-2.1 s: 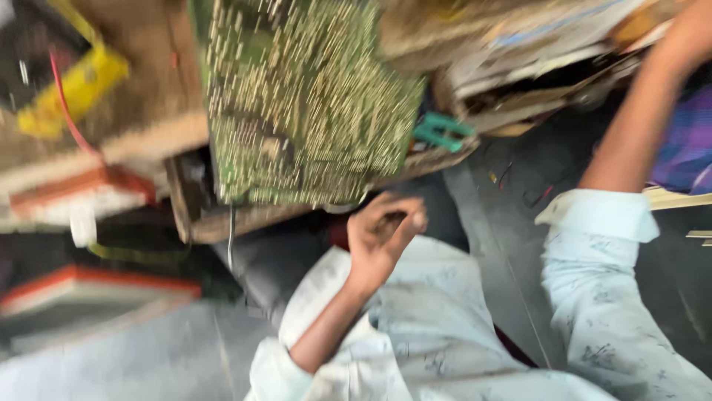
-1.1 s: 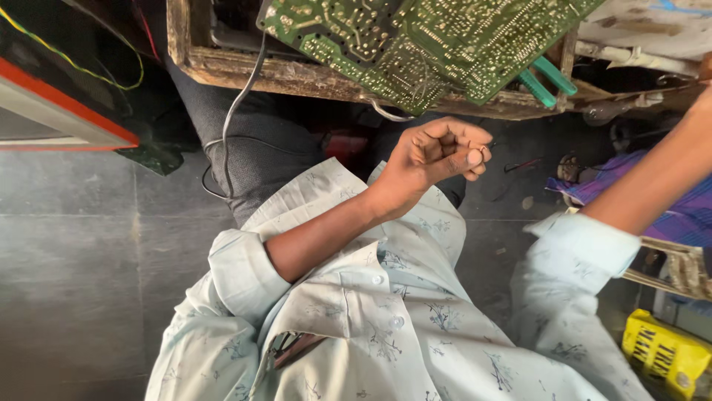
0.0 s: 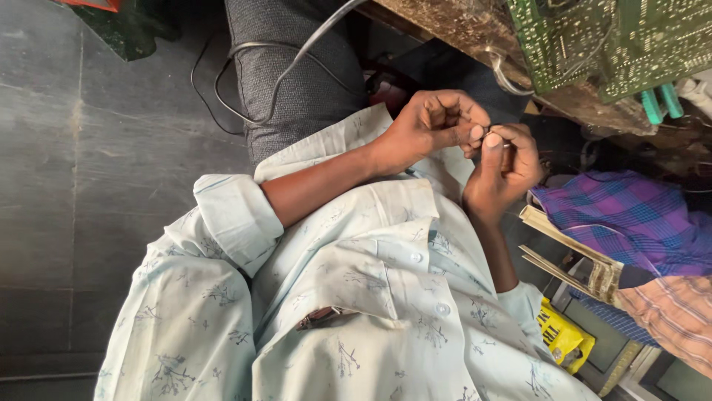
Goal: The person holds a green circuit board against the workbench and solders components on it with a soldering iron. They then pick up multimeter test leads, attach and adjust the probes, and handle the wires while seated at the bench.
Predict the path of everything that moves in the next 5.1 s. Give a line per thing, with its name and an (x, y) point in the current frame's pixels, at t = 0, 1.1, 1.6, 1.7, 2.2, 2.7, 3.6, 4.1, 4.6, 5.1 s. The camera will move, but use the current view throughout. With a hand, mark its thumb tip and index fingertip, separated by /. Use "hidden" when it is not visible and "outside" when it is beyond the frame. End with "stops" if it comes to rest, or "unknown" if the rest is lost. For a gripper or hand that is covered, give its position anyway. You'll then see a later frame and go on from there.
left hand: (476, 135)/(483, 129) (477, 121)/(480, 123) (478, 123)/(484, 123) (479, 125)/(485, 126) (482, 126)/(494, 127) (483, 126)/(493, 129) (484, 127)/(493, 130) stops
right hand: (492, 139)/(492, 132) (489, 124)/(492, 117) (490, 126)/(497, 116) (492, 125)/(498, 118) (500, 127)/(502, 121) (500, 129)/(501, 124) (504, 131)/(502, 125) stops

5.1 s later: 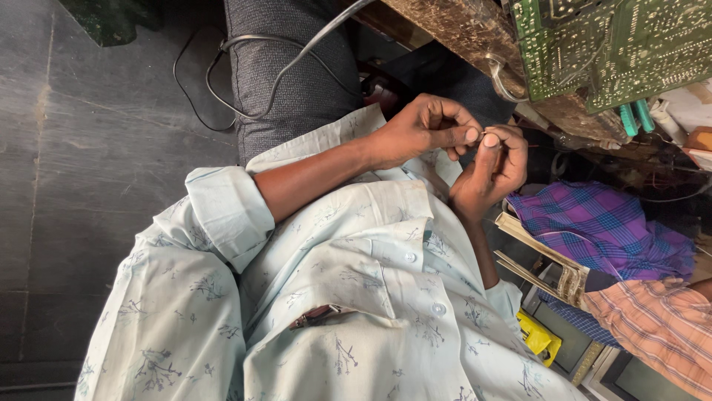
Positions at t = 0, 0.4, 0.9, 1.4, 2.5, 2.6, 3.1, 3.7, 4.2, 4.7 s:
right hand: (491, 137)/(487, 133) (490, 137)/(489, 135) (491, 138)/(489, 132) (490, 138)/(485, 124) (487, 140)/(482, 122) (487, 140)/(483, 122) (486, 140)/(483, 123) (486, 140)/(487, 136) (485, 141)/(487, 137) (476, 144)/(479, 140)

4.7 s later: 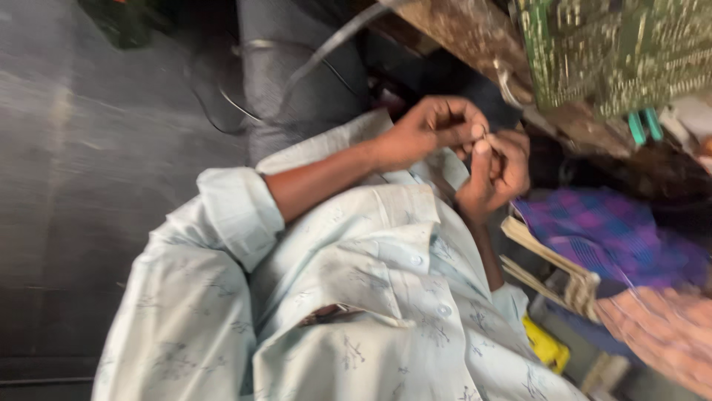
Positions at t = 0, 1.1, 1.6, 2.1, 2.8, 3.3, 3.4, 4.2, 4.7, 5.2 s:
black and cream multimeter probe with lead: hidden hidden hidden hidden hidden hidden hidden (216, 44) (127, 35) (275, 124)
left hand: (473, 131)/(481, 135) outside outside outside outside outside outside outside outside (228, 47)/(235, 38)
right hand: (483, 143)/(486, 140) outside unknown

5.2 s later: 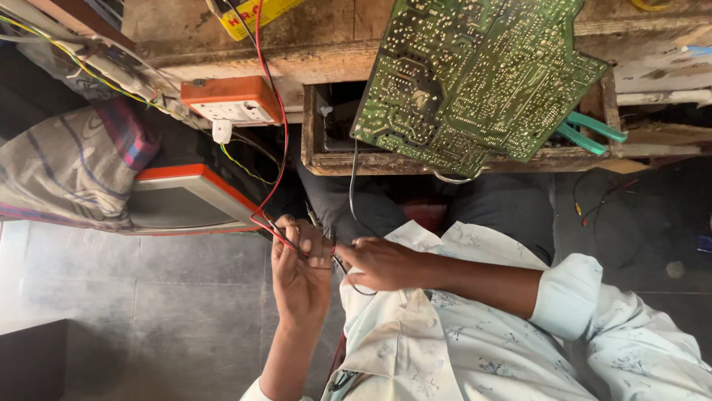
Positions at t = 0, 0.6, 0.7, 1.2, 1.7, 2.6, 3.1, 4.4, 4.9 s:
red multimeter probe with lead: hidden (254, 229) (253, 226) (255, 233) (274, 254) (338, 278) (336, 266) (450, 235) (444, 248)
black and cream multimeter probe with lead: (337, 261) (297, 211) (289, 205) (292, 222) hidden hidden (437, 251) (496, 218) (484, 233)
left hand: (287, 234)/(292, 228) (189, 232)/(196, 223) (186, 232)/(195, 221) (190, 234)/(203, 230) (226, 227)/(236, 230) (287, 221)/(301, 210) (281, 215)/(302, 205) (351, 244)/(351, 239) (350, 230)/(347, 226)
right hand: (346, 288)/(337, 254) (360, 271)/(348, 254) (355, 260)/(346, 242) (337, 234)/(319, 208) (345, 195)/(332, 192) (382, 281)/(372, 266) (421, 278)/(396, 253) (441, 216)/(449, 195) (445, 239)/(432, 223)

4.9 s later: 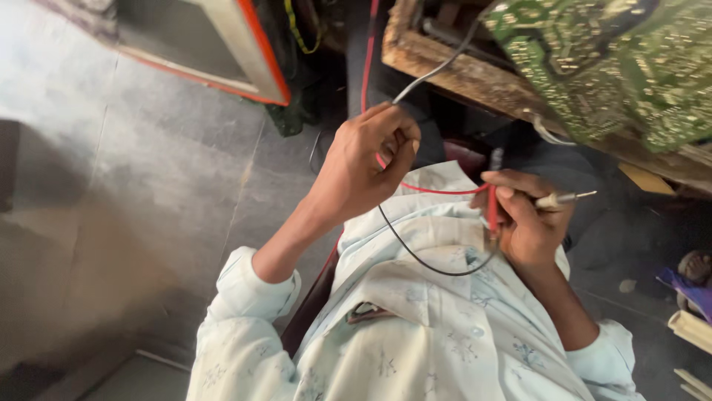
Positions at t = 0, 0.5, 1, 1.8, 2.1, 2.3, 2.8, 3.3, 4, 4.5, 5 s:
tiny black electronic component: hidden hidden (492, 132) (492, 133) (491, 131) (491, 130) (493, 130) (490, 136) (490, 132) (486, 132) (481, 144)
red multimeter probe with lead: (493, 202) (499, 173) (480, 171) (480, 173) (479, 173) (479, 174) (478, 173) (476, 169) (473, 171) (471, 174) (455, 185)
black and cream multimeter probe with lead: (547, 203) (522, 208) (509, 200) (510, 201) (509, 200) (509, 200) (507, 199) (499, 193) (494, 192) (506, 179) (516, 163)
left hand: (410, 145)/(411, 139) (461, 146)/(471, 130) (481, 135)/(487, 121) (480, 135)/(480, 114) (480, 137)/(481, 120) (478, 134)/(481, 119) (481, 134)/(481, 120) (482, 135)/(479, 114) (484, 136)/(479, 117) (478, 134)/(471, 119) (474, 150)/(475, 137)
right hand: (499, 193)/(492, 170) (488, 179)/(486, 178) (473, 173)/(471, 180) (472, 177)/(474, 183) (472, 177)/(474, 185) (472, 177)/(475, 185) (470, 177)/(474, 185) (463, 177)/(467, 179) (458, 178)/(465, 182) (484, 173)/(485, 158) (509, 157)/(516, 133)

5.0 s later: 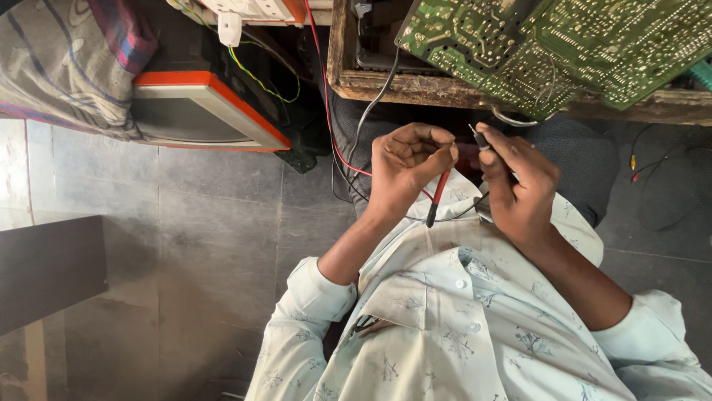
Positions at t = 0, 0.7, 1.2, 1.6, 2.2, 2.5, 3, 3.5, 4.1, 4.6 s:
red multimeter probe with lead: (441, 189) (436, 190) (433, 186) (431, 184) (425, 191) (426, 196) (432, 188) (435, 189) (432, 194) (430, 195)
black and cream multimeter probe with lead: (491, 156) (478, 160) (473, 153) (472, 153) (484, 155) hidden hidden hidden hidden hidden
left hand: (450, 153)/(448, 140) (444, 149)/(445, 143) (445, 144)/(443, 137) (445, 146)/(442, 134) (447, 157)/(438, 141) (472, 156)/(462, 145) (473, 152)/(463, 144) (480, 150)/(467, 143) (480, 152)/(462, 151) (478, 156)/(457, 153)
right hand: (481, 152)/(482, 128) (472, 159)/(470, 136) (469, 155)/(467, 131) (466, 156)/(463, 134) (476, 157)/(475, 139) (493, 135)/(494, 134) (508, 106)/(510, 103) (500, 111)/(503, 106) (508, 128)/(509, 125) (506, 125)/(517, 130)

